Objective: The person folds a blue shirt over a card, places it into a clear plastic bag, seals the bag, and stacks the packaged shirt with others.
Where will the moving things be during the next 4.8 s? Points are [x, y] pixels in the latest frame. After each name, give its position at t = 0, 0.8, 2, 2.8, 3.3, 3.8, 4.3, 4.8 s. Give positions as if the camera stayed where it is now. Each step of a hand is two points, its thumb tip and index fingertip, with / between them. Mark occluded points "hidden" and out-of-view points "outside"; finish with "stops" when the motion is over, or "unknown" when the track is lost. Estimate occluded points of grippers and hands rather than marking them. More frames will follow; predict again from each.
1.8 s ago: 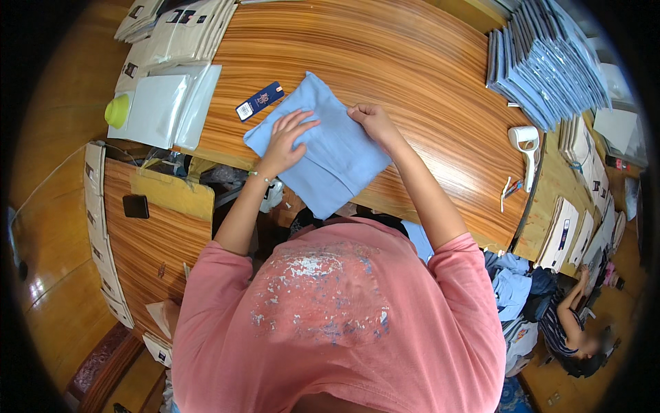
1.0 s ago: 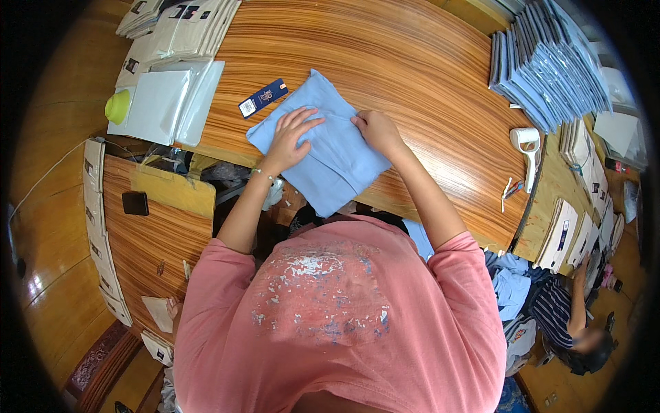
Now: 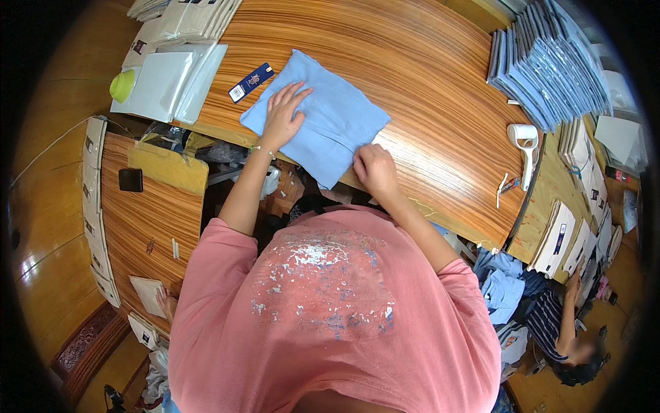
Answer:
folded light blue shirt: [316, 117] [314, 119] [312, 123] [318, 121] [366, 97] [359, 127] stops
left hand: [298, 113]/[311, 90] [289, 116]/[290, 98] [324, 167]/[315, 155] [268, 100]/[269, 99] [295, 109]/[323, 95] [295, 137]/[297, 137] [299, 160]/[299, 154] [340, 148]/[349, 137]
right hand: [357, 159]/[361, 156] [377, 126]/[380, 113] [372, 136]/[373, 123] [321, 63]/[331, 60] [451, 134]/[449, 121] [397, 187]/[396, 182] [370, 193]/[382, 196] [407, 178]/[408, 173]

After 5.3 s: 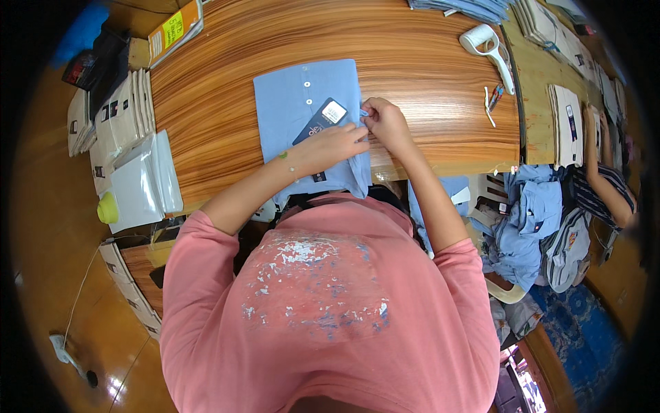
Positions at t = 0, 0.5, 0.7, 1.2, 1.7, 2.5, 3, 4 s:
left hand: [348, 152]/[359, 149] [345, 155]/[355, 151] [346, 155]/[355, 151] [348, 154]/[366, 148] [275, 178]/[271, 177] [314, 142]/[305, 133] [328, 165]/[317, 150] [271, 89]/[262, 82]
right hand: [363, 120]/[364, 107] [358, 109]/[358, 103] [357, 102]/[354, 100] [361, 96]/[357, 91] [371, 172]/[372, 168] [349, 136]/[355, 132] [345, 136]/[347, 118] [361, 93]/[366, 80]

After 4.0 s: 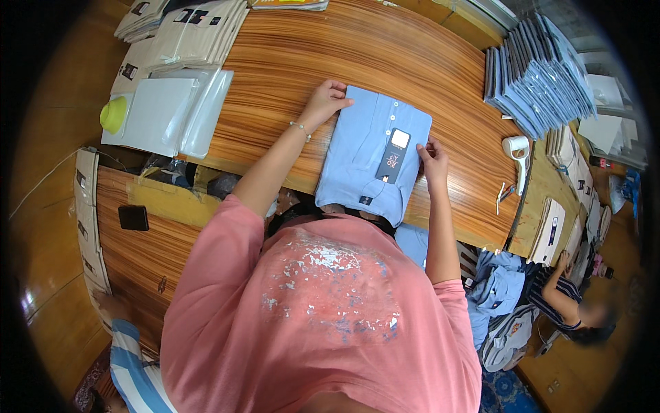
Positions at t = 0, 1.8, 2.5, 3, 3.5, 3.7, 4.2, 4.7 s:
clear plastic bag: hidden [349, 68] [392, 87] [400, 79] [387, 66] [391, 61] stops
left hand: [353, 100]/[344, 89] [296, 51]/[335, 51] [356, 91]/[356, 93] [356, 80]/[356, 84] [350, 95]/[347, 91] [349, 94]/[346, 91] [350, 98]/[347, 92] [348, 103]/[344, 99]
right hand: [417, 144]/[423, 136] [383, 76]/[382, 77] [421, 108]/[415, 106] [440, 111]/[434, 113] [416, 109]/[416, 112] stops

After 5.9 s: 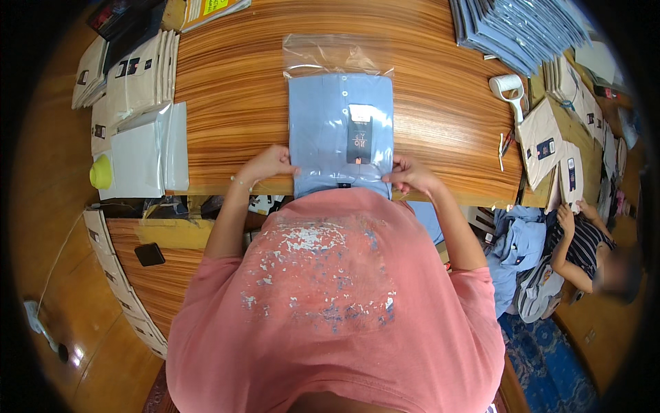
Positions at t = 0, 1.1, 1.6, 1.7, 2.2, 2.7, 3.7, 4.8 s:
folded light blue shirt: [341, 136] [341, 137] [340, 93] [339, 83] [331, 87] [333, 89] [332, 93] [364, 79]
clear plastic bag: [340, 112] [341, 139] [341, 103] [340, 92] [331, 96] [333, 98] [332, 102] [362, 86]
navy hang tag: [359, 135] [359, 135] [358, 86] [355, 77] [349, 83] [349, 83] [353, 89] hidden
left hand: [298, 173]/[296, 169] [294, 199]/[288, 202] [295, 151]/[290, 133] [301, 150]/[301, 120] [329, 180]/[333, 162] [346, 181]/[347, 159] [339, 166]/[343, 146] [352, 161]/[370, 164]
right hand: [384, 180]/[380, 171] [386, 200]/[388, 205] [384, 148]/[387, 148] [381, 136]/[383, 132] [365, 162]/[366, 142] [343, 170]/[344, 166] [371, 144]/[373, 130] [394, 129]/[402, 110]

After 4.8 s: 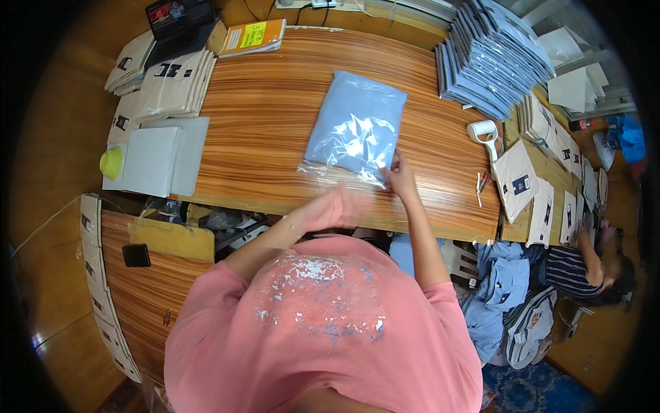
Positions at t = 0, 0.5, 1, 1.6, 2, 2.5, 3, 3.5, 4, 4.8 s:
clear plastic bag: [355, 129] [348, 136] [348, 134] [348, 130] [350, 128] [349, 131] [344, 132] stops
left hand: [343, 188]/[358, 194] [328, 201]/[318, 194] [340, 203]/[346, 186] [341, 197]/[346, 181] [353, 186]/[345, 158] [349, 198]/[344, 165] [327, 208]/[319, 193] [301, 179]/[305, 175] [300, 184]/[305, 180] [294, 175]/[298, 170]
right hand: [380, 167]/[388, 151] [351, 209]/[352, 205] [352, 176]/[344, 162] [354, 158]/[336, 140] [350, 150]/[333, 132] [347, 157]/[333, 138] [344, 166]/[336, 145] [303, 197]/[300, 189] [366, 260]/[369, 258] [380, 194]/[379, 188]

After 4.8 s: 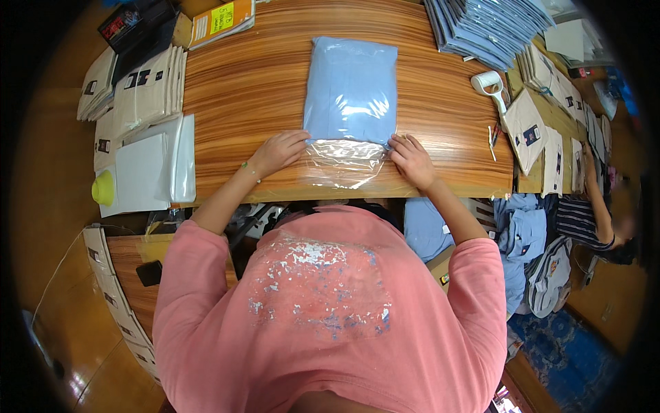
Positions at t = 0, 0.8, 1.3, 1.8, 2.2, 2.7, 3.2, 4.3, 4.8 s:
folded light blue shirt: [351, 91] [351, 89] [351, 89] [351, 88] [350, 87] [355, 60] [338, 91] [341, 76] [341, 86]
clear plastic bag: [351, 103] [351, 89] [351, 89] [351, 88] [351, 87] [355, 59] [338, 89] [341, 77] [341, 86]
left hand: [301, 152]/[304, 147] [306, 101]/[305, 107] [310, 101]/[304, 105] [311, 103]/[307, 91] [307, 109]/[305, 92] [316, 96]/[315, 74] [317, 44]/[307, 36] [339, 53]/[336, 48] [342, 47]/[334, 38]
right hand: [395, 160]/[393, 154] [399, 112]/[396, 119] [393, 107]/[394, 116] [391, 107]/[393, 103] [396, 116]/[403, 101] [396, 93]/[399, 82] [359, 49]/[364, 41] [342, 52]/[338, 43] [349, 32]/[350, 23]

